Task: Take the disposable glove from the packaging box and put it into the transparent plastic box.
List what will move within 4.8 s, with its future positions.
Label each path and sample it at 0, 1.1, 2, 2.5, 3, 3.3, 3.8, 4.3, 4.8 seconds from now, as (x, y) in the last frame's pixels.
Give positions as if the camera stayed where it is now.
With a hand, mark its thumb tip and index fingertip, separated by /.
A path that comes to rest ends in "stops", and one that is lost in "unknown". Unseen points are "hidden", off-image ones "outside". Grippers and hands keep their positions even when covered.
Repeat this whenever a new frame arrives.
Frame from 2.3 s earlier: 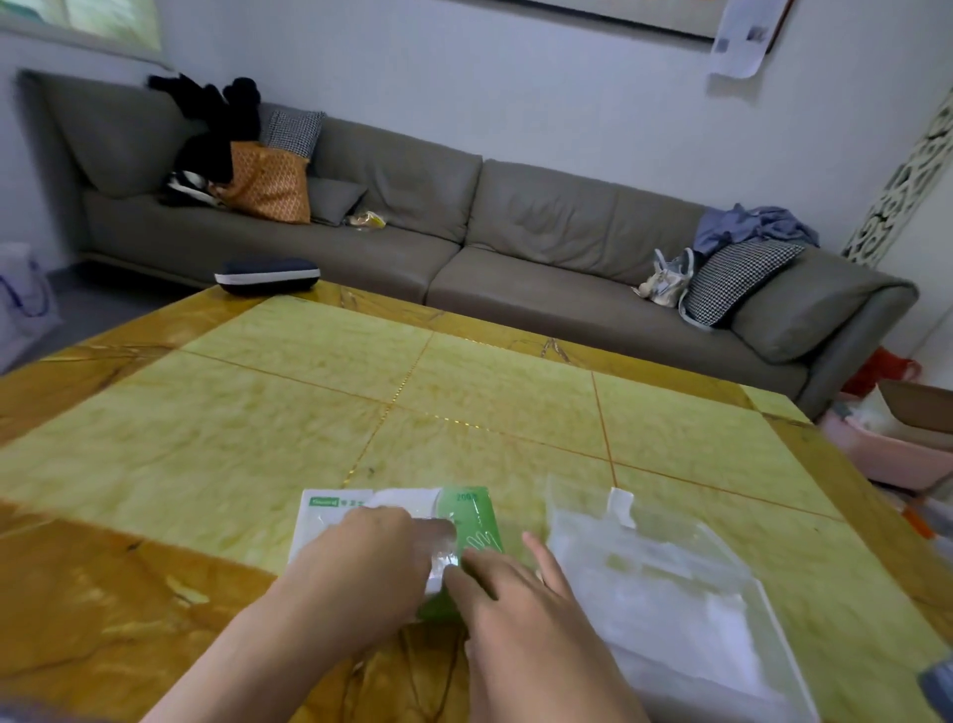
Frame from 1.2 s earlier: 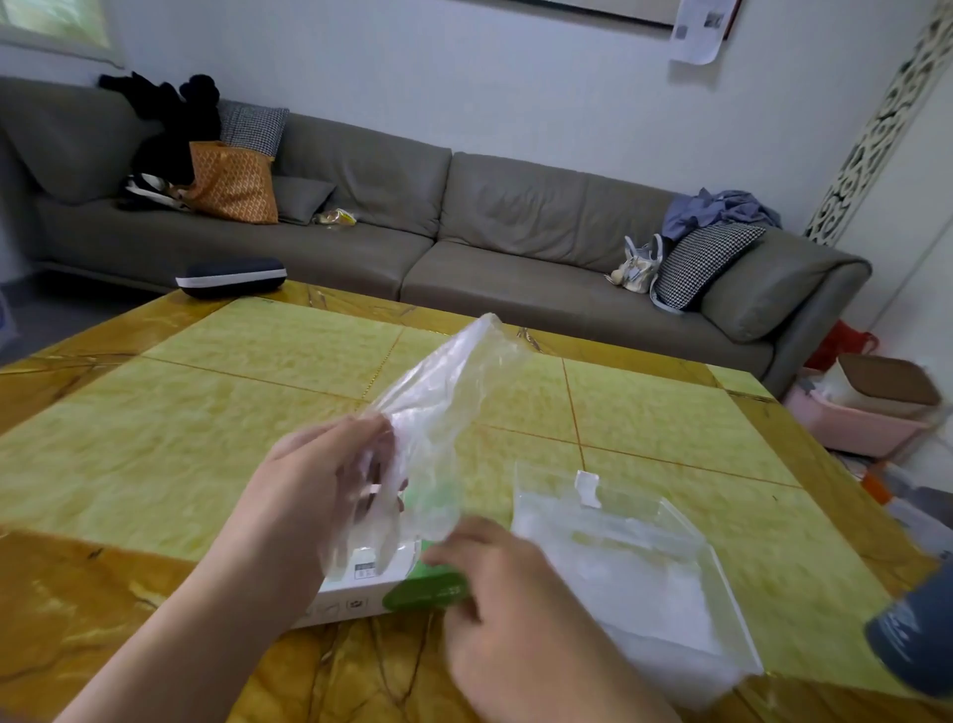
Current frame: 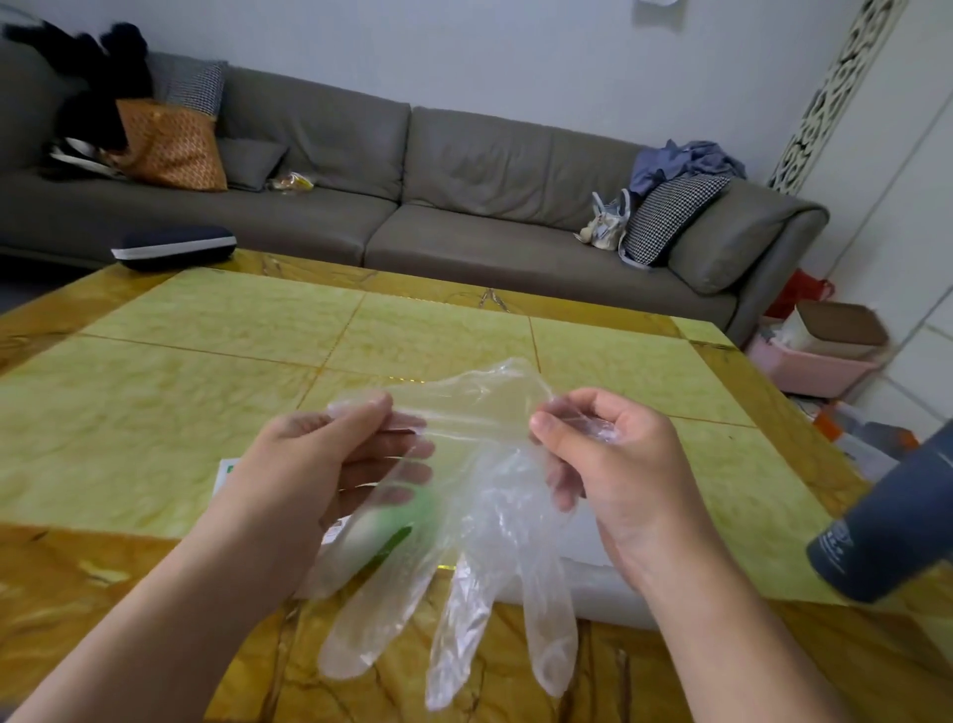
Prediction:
clear disposable plastic glove: (462, 507) (567, 516) (604, 508) (617, 509) (602, 526) (582, 536) (583, 545) (563, 542) (566, 540)
left hand: (386, 402)/(418, 434) (425, 404)/(442, 421) (607, 537)/(584, 499) (620, 513)/(597, 475) (585, 560)/(580, 494) (573, 562)/(579, 505) (592, 515)/(609, 479) (512, 546)/(520, 505) (538, 548)/(525, 507)
right hand: (540, 423)/(545, 423) (655, 493)/(649, 498) (678, 532)/(668, 526) (691, 529)/(691, 526) (663, 513)/(645, 457) (649, 568)/(625, 539) (605, 568)/(588, 527) (615, 573)/(594, 541) (602, 572)/(592, 532)

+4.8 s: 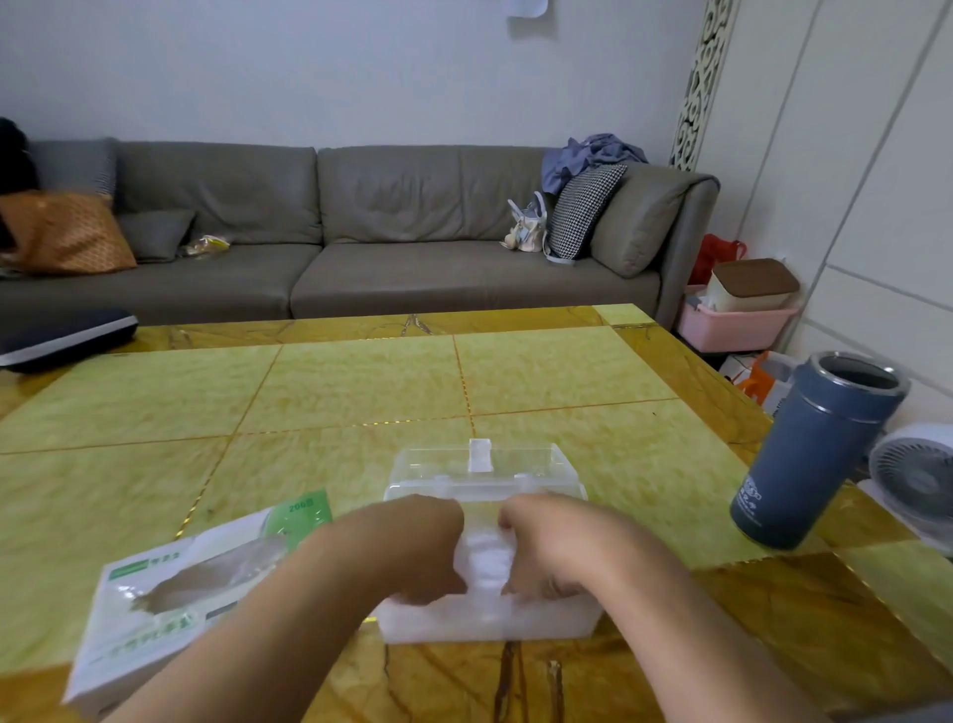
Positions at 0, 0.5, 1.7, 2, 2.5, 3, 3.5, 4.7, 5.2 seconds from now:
clear disposable plastic glove: hidden hidden (206, 515) (234, 483) (337, 547) (361, 555) (355, 551) (378, 532) (417, 491)
left hand: (453, 578)/(441, 537) (277, 516)/(305, 517) (179, 478)/(183, 481) (194, 464)/(219, 471) (341, 537)/(354, 498) (293, 504)/(330, 505) (259, 485)/(279, 492) (259, 487)/(282, 491) (365, 553)/(356, 553)
right hand: (521, 586)/(515, 545) (474, 513)/(432, 481) (309, 679)/(292, 572) (299, 596)/(245, 546) (367, 453)/(375, 486) (407, 472)/(369, 452) (429, 477)/(393, 455) (460, 459)/(448, 458) (506, 442)/(494, 441)

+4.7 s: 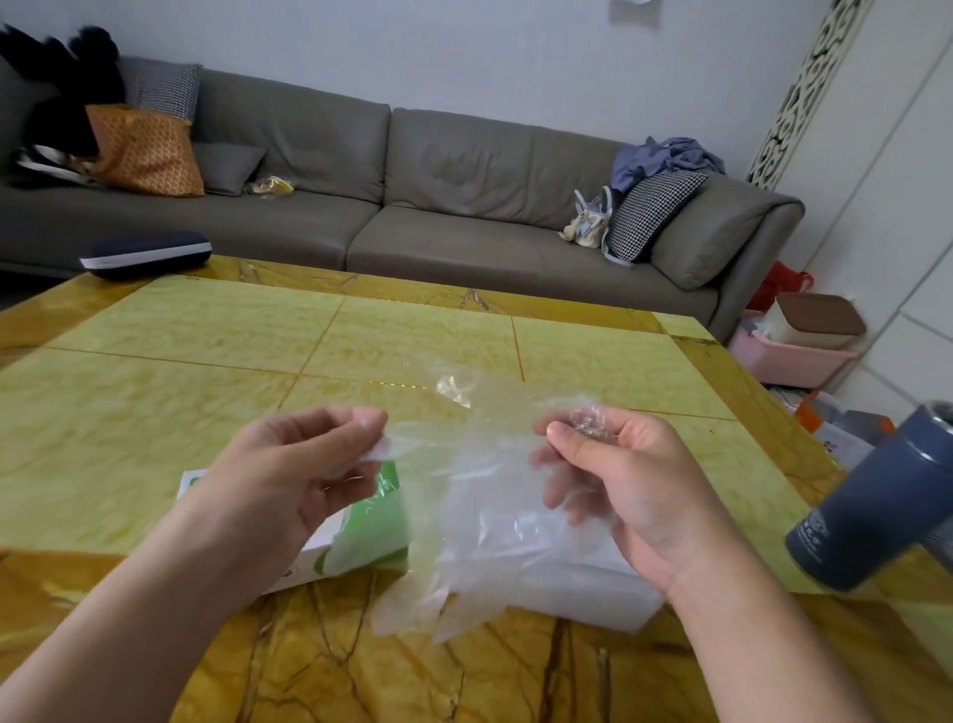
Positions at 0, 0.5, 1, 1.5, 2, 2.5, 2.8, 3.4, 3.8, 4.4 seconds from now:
clear disposable plastic glove: (474, 492) (512, 460) (593, 482) (587, 521) (560, 531) (555, 540) (544, 539) (545, 540) (543, 544) hidden
left hand: (378, 426)/(390, 434) (472, 509)/(454, 508) (583, 494)/(604, 467) (558, 555)/(552, 517) (554, 574)/(532, 519) (548, 531)/(563, 496) (538, 556)/(515, 515) (519, 521)/(538, 491) (503, 550)/(501, 529) (470, 498)/(506, 479)
right hand: (554, 437)/(542, 434) (597, 429)/(586, 427) (648, 473)/(646, 505) (664, 503)/(656, 477) (608, 481)/(611, 448) (574, 555)/(551, 526) (574, 565)/(563, 532) (561, 564)/(581, 562) (576, 570)/(589, 565) (590, 513)/(590, 531)

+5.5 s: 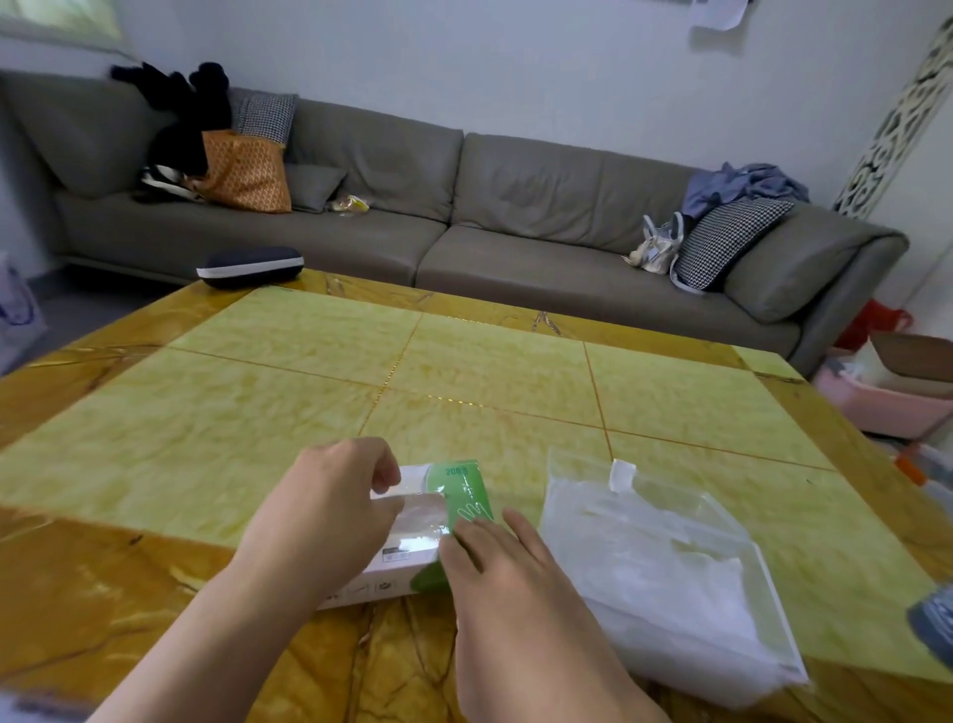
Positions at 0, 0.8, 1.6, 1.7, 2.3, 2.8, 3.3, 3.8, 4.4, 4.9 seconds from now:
clear disposable plastic glove: hidden (425, 461) (559, 578) (546, 572) (572, 596) (597, 606) (684, 564) (678, 578) (649, 580) (660, 589)
left hand: (397, 491)/(400, 483) (394, 416)/(415, 435) (594, 506)/(575, 522) (535, 509)/(545, 525) (530, 483)/(541, 520) (550, 497)/(569, 529) (707, 531)/(715, 530) (652, 602)/(640, 562) (651, 624)/(642, 557) (686, 576)/(707, 543)
right hand: (471, 639)/(449, 540) (458, 597)/(440, 514) (598, 465)/(604, 484) (599, 470)/(603, 481) (619, 516)/(620, 522) (657, 538)/(654, 547) (745, 520)/(737, 551) (750, 542)/(769, 554) (695, 625)/(681, 581) (680, 634)/(651, 558)

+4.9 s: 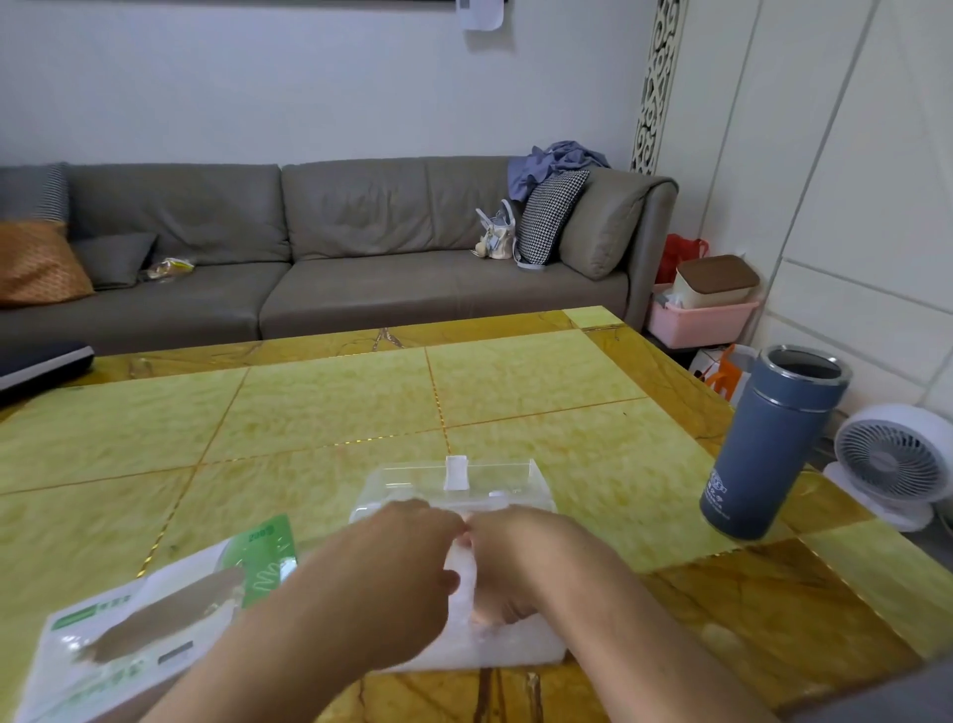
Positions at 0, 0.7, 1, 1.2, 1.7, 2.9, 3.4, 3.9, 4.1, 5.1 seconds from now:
clear disposable plastic glove: hidden hidden hidden hidden hidden hidden (174, 563) (189, 554) (263, 600) (367, 582)
left hand: (465, 560)/(486, 520) (443, 618)/(397, 529) (432, 605)/(393, 563) (423, 593)/(396, 553) (254, 531)/(270, 545) (159, 597)/(139, 653) (156, 542)/(161, 550) (157, 539)/(186, 531) (247, 563)/(294, 583) (328, 579)/(329, 590)
right hand: (489, 613)/(470, 546) (500, 607)/(490, 573) (506, 601)/(479, 544) (509, 591)/(479, 560) (459, 526)/(423, 518) (280, 667)/(248, 620) (281, 669)/(250, 613) (293, 518)/(266, 503) (274, 497)/(289, 462) (416, 495)/(417, 504)

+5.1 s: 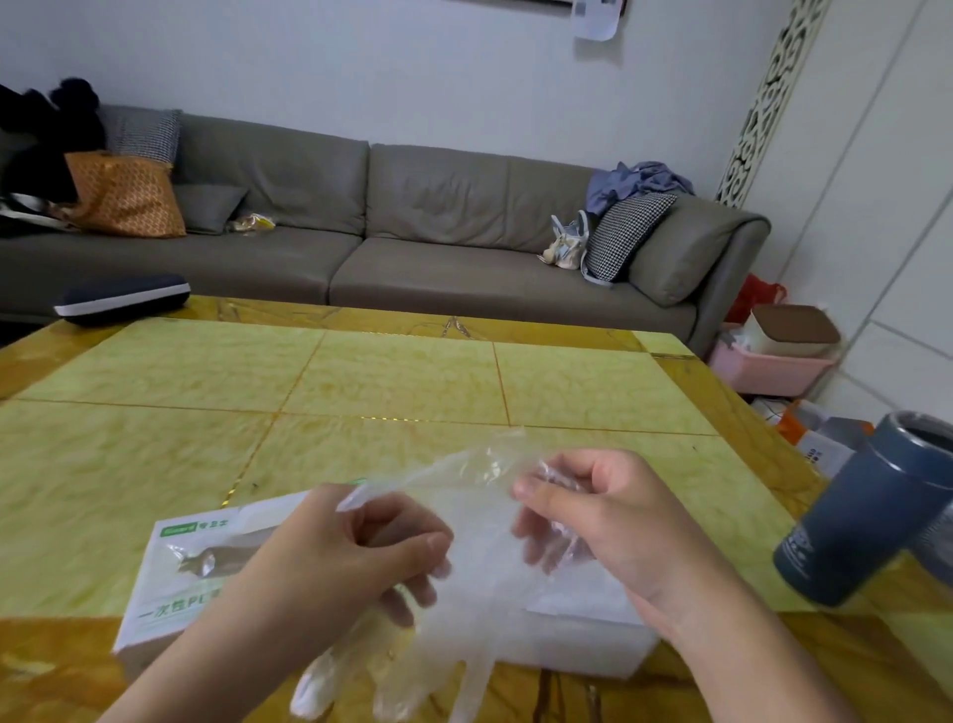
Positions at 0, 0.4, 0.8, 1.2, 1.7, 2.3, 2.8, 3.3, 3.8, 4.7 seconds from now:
clear disposable plastic glove: (469, 559) (499, 537) (529, 465) (532, 504) (553, 537) (562, 564) (538, 563) (535, 577) (530, 576) hidden
left hand: (434, 547)/(435, 558) (444, 497)/(446, 512) (507, 484)/(516, 521) (508, 609)/(493, 555) (520, 529)/(539, 505) (544, 609)/(534, 548) (545, 575)/(550, 518) (525, 516)/(506, 523) (483, 520)/(495, 523) (285, 580)/(296, 585)
right hand: (523, 485)/(521, 494) (560, 484)/(561, 497) (606, 452)/(595, 464) (611, 476)/(608, 493) (606, 485)/(615, 522) (624, 490)/(639, 489) (554, 560)/(538, 506) (575, 589)/(557, 570) (567, 606)/(549, 566) (355, 642)/(337, 572)

